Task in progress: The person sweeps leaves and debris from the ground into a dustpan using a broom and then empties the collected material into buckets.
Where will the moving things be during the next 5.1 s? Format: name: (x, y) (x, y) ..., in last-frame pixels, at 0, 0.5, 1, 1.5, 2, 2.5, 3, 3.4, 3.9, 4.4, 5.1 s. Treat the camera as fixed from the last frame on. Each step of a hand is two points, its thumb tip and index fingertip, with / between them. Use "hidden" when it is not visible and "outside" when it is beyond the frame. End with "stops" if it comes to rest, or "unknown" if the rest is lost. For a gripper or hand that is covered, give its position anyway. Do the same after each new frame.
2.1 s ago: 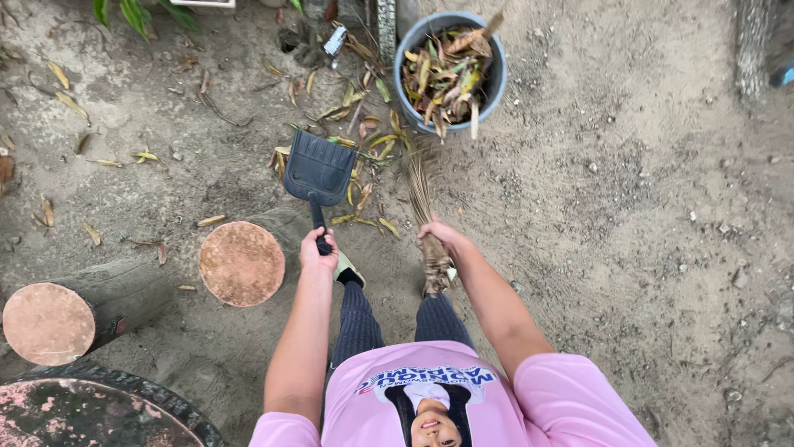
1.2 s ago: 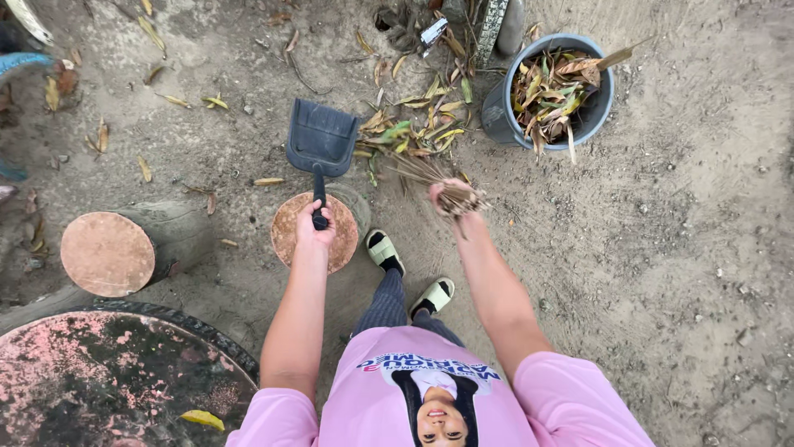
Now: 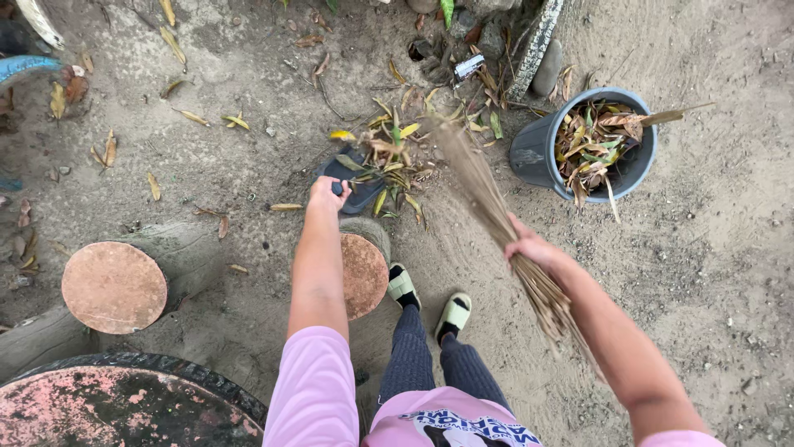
dark gray dustpan: (351, 184) (369, 182) (391, 154) (392, 151) (385, 159) (375, 177) (373, 169) (371, 166) (376, 170) (414, 163) (693, 151)
stick broom: (502, 230) (493, 197) (527, 112) (496, 77) (501, 128) (503, 177) (501, 197) (496, 233) (454, 237) (542, 282) outside
left hand: (338, 177)/(340, 182) (364, 183)/(369, 185) (395, 170)/(396, 175) (401, 166)/(399, 170) (397, 162)/(393, 165) (385, 187)/(384, 191) (382, 198)/(378, 196) (375, 191)/(370, 193) (386, 200)/(384, 201) (395, 227)/(395, 225) (610, 251)/(609, 212)
right hand: (504, 258)/(503, 210) (531, 236)/(508, 188) (540, 143)/(518, 109) (507, 112)/(486, 82) (515, 159)/(499, 126) (562, 206)/(518, 174) (503, 230)/(501, 190) (530, 282)/(512, 235) (471, 278)/(461, 235) (566, 340)/(551, 279) outside

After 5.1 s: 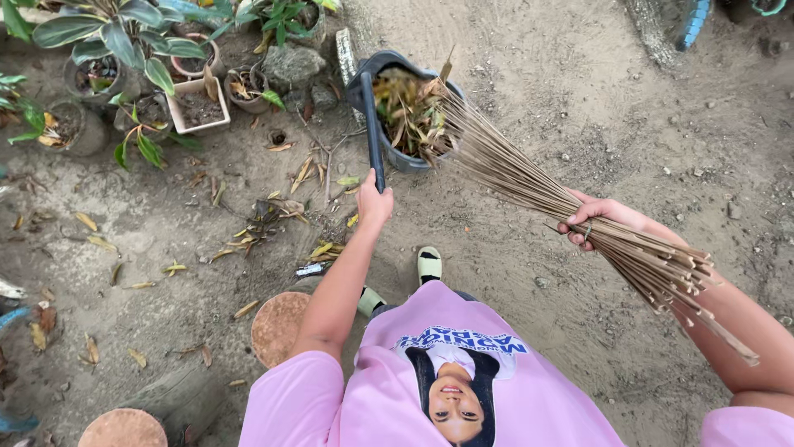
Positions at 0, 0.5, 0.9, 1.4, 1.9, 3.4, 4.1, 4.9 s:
dark gray dustpan: (375, 99) (426, 112) (409, 78) (303, 136) (190, 242) outside outside outside
stick broom: (564, 209) (649, 167) (656, 128) (528, 60) (287, 111) outside outside outside
left hand: (387, 189)/(369, 165) (417, 204)/(411, 180) (409, 184)/(391, 161) (338, 201)/(342, 204) (244, 274)/(251, 272) outside outside outside
right hand: (573, 221)/(550, 192) (643, 166)/(610, 150) (671, 134)/(626, 111) (564, 56)/(541, 83) (271, 102)/(269, 114) outside outside outside

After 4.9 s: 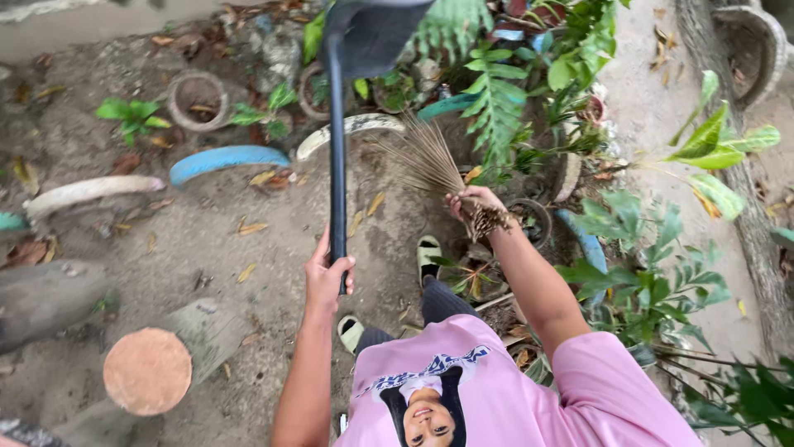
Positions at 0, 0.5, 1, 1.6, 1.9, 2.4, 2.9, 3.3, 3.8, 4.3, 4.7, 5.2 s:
dark gray dustpan: (360, 50) (414, 118) (411, 76) (418, 61) (409, 84) (388, 114) (376, 159) (374, 162) (340, 193) (328, 219) stops
stick broom: (447, 180) (542, 121) (514, 148) (575, 89) (520, 127) (525, 135) (500, 118) (513, 130) (463, 156) (434, 199) (468, 158) (436, 216)
left hand: (351, 260)/(331, 220) (396, 198)/(389, 190) (391, 149)/(387, 141) (394, 127)/(390, 122) (395, 141)/(391, 138) (396, 167)/(393, 170) (393, 205)/(393, 208) (383, 213)/(386, 217) (358, 226)/(360, 229) (339, 257)/(342, 260) (342, 259)/(344, 261) (342, 252)/(345, 255)
right hand: (463, 192)/(449, 192) (524, 120)/(523, 120) (514, 154)/(509, 151) (569, 94)/(569, 95) (501, 118)/(505, 119) (511, 132)/(507, 134) (503, 155)/(493, 128) (529, 148)/(508, 126) (490, 173)/(471, 151) (465, 220)/(445, 191) (461, 194)/(458, 168) (441, 234)/(435, 211)

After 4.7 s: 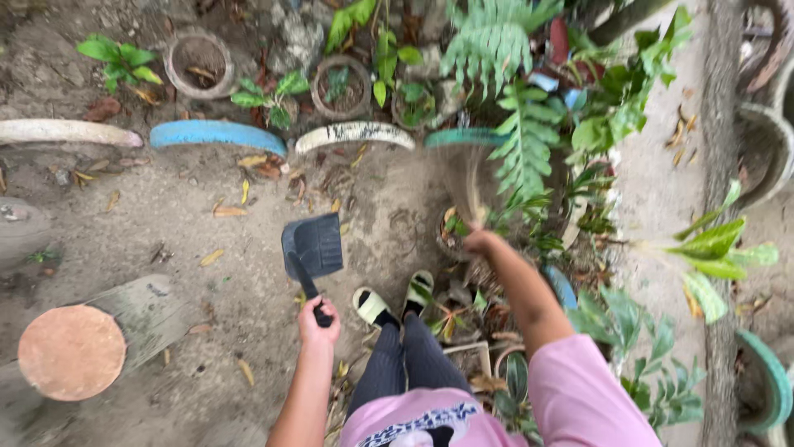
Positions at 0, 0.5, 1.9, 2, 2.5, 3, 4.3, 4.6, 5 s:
dark gray dustpan: (311, 251) (314, 250) (389, 168) (382, 176) (376, 202) (335, 236) (283, 306) (283, 296) (246, 288)
stick broom: (475, 211) (429, 267) (547, 145) (568, 145) (513, 187) (458, 235) (379, 195) (349, 211) (297, 195)
left hand: (318, 292)/(320, 295) (320, 286)/(322, 290) (395, 198)/(397, 202) (392, 201)/(395, 205) (381, 220)/(384, 225) (341, 263)/(345, 266) (305, 330)/(311, 329) (305, 326)/(309, 324) (273, 309)/(279, 306)
right hand: (459, 248)/(462, 217) (430, 290)/(428, 260) (571, 155)/(542, 143) (589, 156)/(558, 139) (531, 196)/(501, 186) (472, 250)/(455, 232) (394, 209)/(387, 194) (357, 225)/(348, 208) (310, 219)/(317, 207)

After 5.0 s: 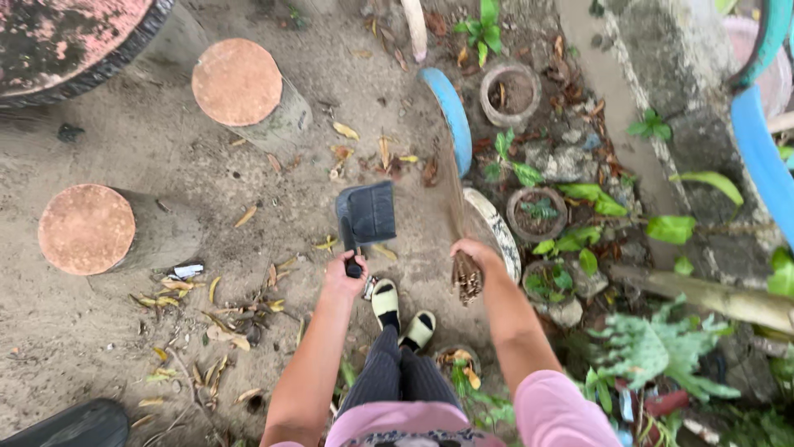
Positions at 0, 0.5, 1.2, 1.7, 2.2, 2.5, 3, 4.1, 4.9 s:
dark gray dustpan: (363, 216) (315, 201) (294, 229) (294, 255) (269, 328) (247, 358) (251, 343) (349, 86) (333, 44)
stick broom: (459, 230) (451, 209) (437, 145) (388, 197) (355, 279) (396, 287) (325, 308) (436, 59) outside
left hand: (352, 246)/(356, 249) (327, 218)/(331, 222) (321, 294)/(327, 291) (322, 305)/(328, 303) (301, 368)/(303, 372) (290, 397)/(293, 400) (285, 381)/(289, 383) (346, 128)/(355, 129) (354, 87)/(361, 86)
right hand: (446, 252)/(451, 247) (450, 232)/(456, 200) (439, 163)/(436, 131) (421, 215)/(407, 194) (365, 288)/(369, 295) (389, 297)/(391, 304) (341, 317)/(334, 316) (441, 76)/(438, 64) outside

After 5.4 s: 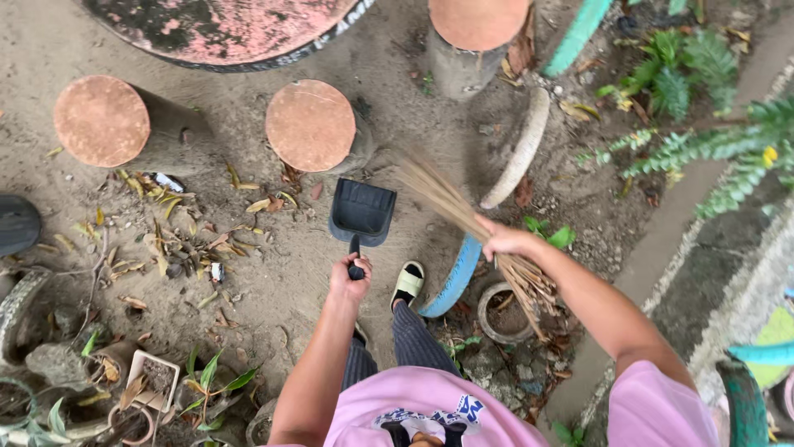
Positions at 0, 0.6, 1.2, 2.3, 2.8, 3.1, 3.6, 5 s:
dark gray dustpan: (361, 216) (358, 216) (278, 260) (140, 349) (137, 311) (132, 294) (134, 282) (101, 378)
stick broom: (478, 226) (432, 167) (369, 261) (249, 295) (224, 207) (217, 215) (215, 131) (163, 309)
left hand: (355, 251)/(361, 254) (348, 268)/(354, 272) (285, 296)/(289, 298) (168, 377)/(173, 378) (163, 353)/(170, 350) (165, 336)/(172, 332) (162, 316)/(169, 313) (140, 401)/(148, 400)
right hand: (488, 253)/(476, 211) (440, 193)/(439, 160) (370, 271)/(372, 270) (239, 314)/(255, 302) (219, 230)/(229, 196) (207, 238)/(217, 214) (207, 147)/(211, 115) (154, 312)/(161, 321)

